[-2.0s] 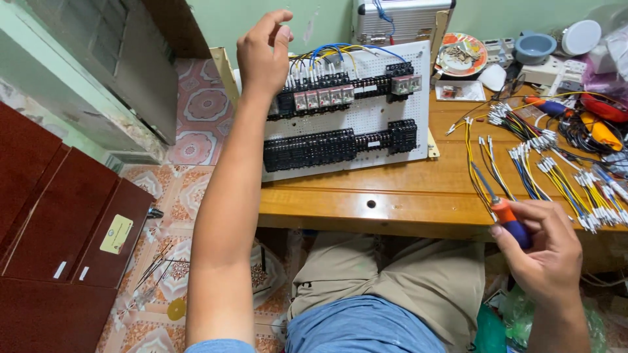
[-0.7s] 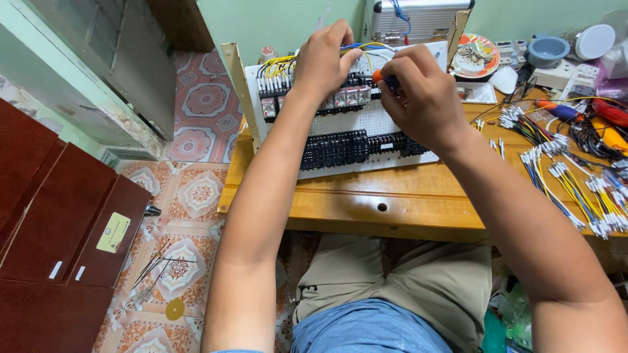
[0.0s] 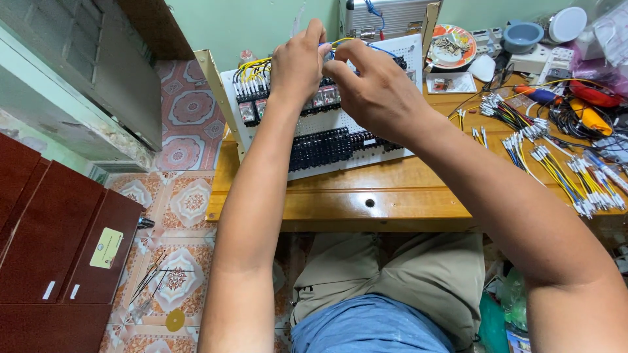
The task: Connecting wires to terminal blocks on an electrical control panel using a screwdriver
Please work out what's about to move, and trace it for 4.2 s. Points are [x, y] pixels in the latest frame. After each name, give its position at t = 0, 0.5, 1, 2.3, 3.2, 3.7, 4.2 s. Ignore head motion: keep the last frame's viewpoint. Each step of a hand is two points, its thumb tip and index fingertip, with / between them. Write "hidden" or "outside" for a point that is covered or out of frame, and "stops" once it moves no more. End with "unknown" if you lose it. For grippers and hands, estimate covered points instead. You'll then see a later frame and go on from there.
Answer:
orange and blue screwdriver: hidden hidden hidden [338, 73] [318, 85] [313, 86] hidden
left hand: [328, 46]/[318, 43] [320, 35]/[310, 37] [304, 62]/[297, 58] [300, 56]/[296, 58] [300, 55]/[295, 55] [300, 55]/[295, 57] [291, 57]/[291, 54]
right hand: [346, 70]/[332, 70] [330, 81]/[351, 68] [336, 73]/[336, 53] [338, 74]/[341, 52] [320, 83]/[332, 81] [317, 85]/[324, 78] [306, 91]/[302, 66]

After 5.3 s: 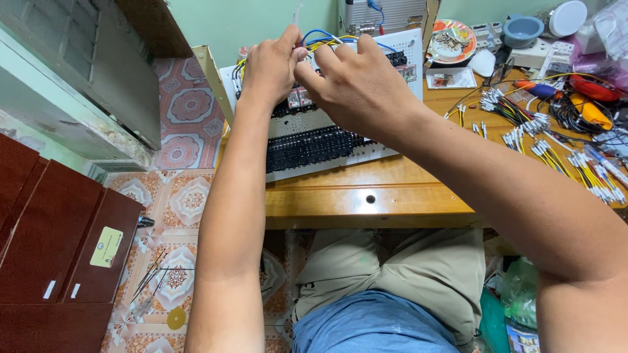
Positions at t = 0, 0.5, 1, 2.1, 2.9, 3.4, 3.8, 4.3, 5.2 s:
orange and blue screwdriver: hidden [313, 77] hidden hidden hidden hidden hidden [372, 87] [438, 174]
short blue wire: [315, 31] [310, 21] [308, 17] [308, 17] [308, 17] [307, 17] [307, 17] [294, 12] [420, 168]
left hand: [303, 51]/[295, 48] [299, 45]/[291, 42] [298, 44]/[291, 43] [297, 43]/[290, 43] [297, 44]/[289, 42] [298, 44]/[289, 45] [299, 44]/[290, 44] [300, 40]/[290, 44] [404, 186]/[405, 184]
right hand: [312, 82]/[310, 68] [318, 79]/[306, 76] [319, 81]/[300, 60] [320, 79]/[298, 53] [301, 88]/[311, 64] [321, 77]/[302, 65] [318, 74]/[302, 66] [388, 86]/[387, 74] [404, 175]/[406, 173]

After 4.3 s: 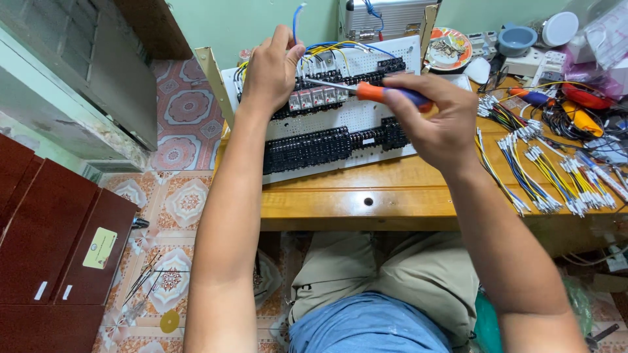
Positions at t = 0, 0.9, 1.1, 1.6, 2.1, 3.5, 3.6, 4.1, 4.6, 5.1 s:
orange and blue screwdriver: [371, 92] [433, 178] [428, 176] [431, 176] [436, 175] [437, 176] [438, 176] [446, 179] [453, 218] outside
short blue wire: [295, 18] [416, 172] [414, 171] [409, 173] [409, 174] [406, 180] [406, 180] [399, 185] [424, 215] hidden
left hand: [301, 45]/[291, 49] [401, 190]/[401, 188] [398, 190]/[399, 191] [397, 191]/[397, 190] [395, 189]/[392, 193] [396, 187]/[398, 186] [397, 188]/[399, 185] [392, 185]/[391, 182] [413, 211]/[412, 207] [399, 189]/[398, 185]
right hand: [387, 92]/[386, 80] [400, 178]/[403, 177] [398, 173]/[401, 173] [400, 172]/[404, 171] [404, 172]/[410, 175] [408, 171]/[410, 173] [407, 172]/[410, 173] [417, 184]/[419, 179] [446, 223]/[452, 222] [598, 198]/[602, 201]

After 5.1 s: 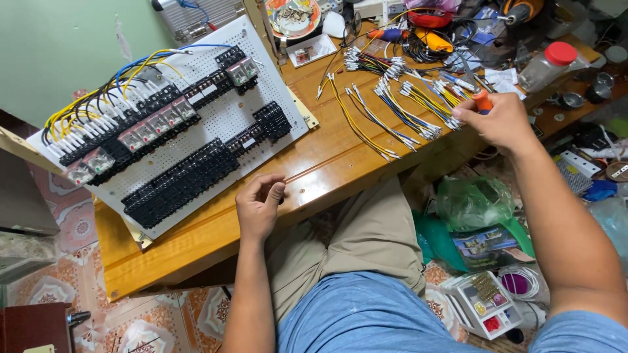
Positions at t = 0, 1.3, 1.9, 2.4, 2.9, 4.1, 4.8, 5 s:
orange and blue screwdriver: [482, 101] [417, 48] [420, 45] [426, 41] [420, 56] [485, 116] [483, 115] [488, 116]
right hand: [455, 112]/[459, 114] [401, 60]/[405, 58] [403, 55]/[408, 56] [411, 52]/[415, 52] [410, 66]/[417, 61] [464, 120]/[470, 125] stops

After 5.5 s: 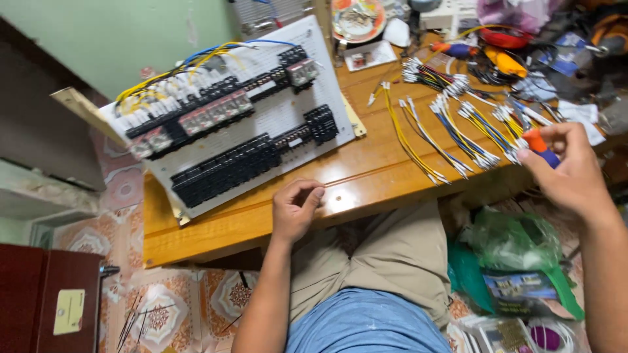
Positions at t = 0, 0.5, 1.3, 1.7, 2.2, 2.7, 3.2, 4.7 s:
orange and blue screwdriver: [535, 140] [385, 115] [197, 97] [185, 105] [181, 106] [177, 108] [174, 109] hidden
short yellow wire: [218, 53] [218, 53] [218, 53] [218, 53] [217, 51] [214, 50] [208, 48] [206, 49]
left hand: [322, 188]/[323, 189] [189, 103]/[189, 96] [203, 72]/[188, 72] [198, 72]/[184, 72] [195, 72]/[184, 73] [180, 74]/[179, 72] [181, 66]/[168, 64] [178, 68]/[167, 67]
right hand: [522, 152]/[542, 135] [396, 121]/[409, 97] [203, 97]/[202, 90] [194, 106]/[188, 104] [169, 137]/[174, 127] [176, 127]/[157, 131] [191, 123]/[150, 101] [185, 116]/[146, 94]

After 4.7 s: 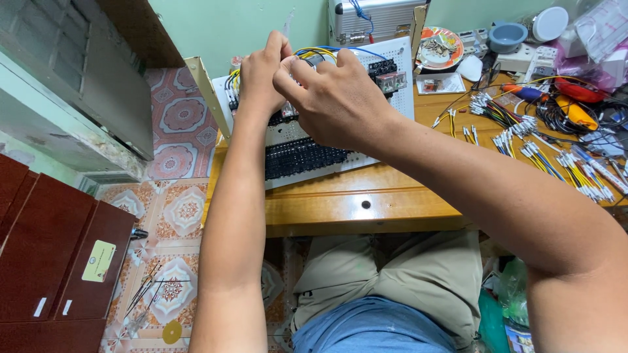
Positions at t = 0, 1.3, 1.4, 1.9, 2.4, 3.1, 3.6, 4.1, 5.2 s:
orange and blue screwdriver: hidden [409, 152] [420, 160] [416, 184] [427, 181] [435, 174] [437, 172] [444, 174] [451, 173]
short yellow wire: [310, 50] [369, 80] [396, 121] [402, 177] [401, 174] [397, 179] [395, 179] [395, 177] [395, 174]
left hand: [291, 61]/[284, 58] [340, 87]/[334, 92] [370, 128]/[360, 128] [380, 186]/[377, 184] [379, 190]/[375, 187] [382, 195]/[379, 189] [381, 195]/[378, 189] [380, 194]/[378, 190] [378, 187]/[377, 186]
right hand: [306, 99]/[287, 74] [409, 170]/[405, 150] [406, 178]/[407, 159] [382, 180]/[384, 181] [393, 178]/[395, 179] [400, 166]/[403, 168] [404, 163]/[409, 162] [407, 162]/[412, 157] [419, 159]/[422, 157]

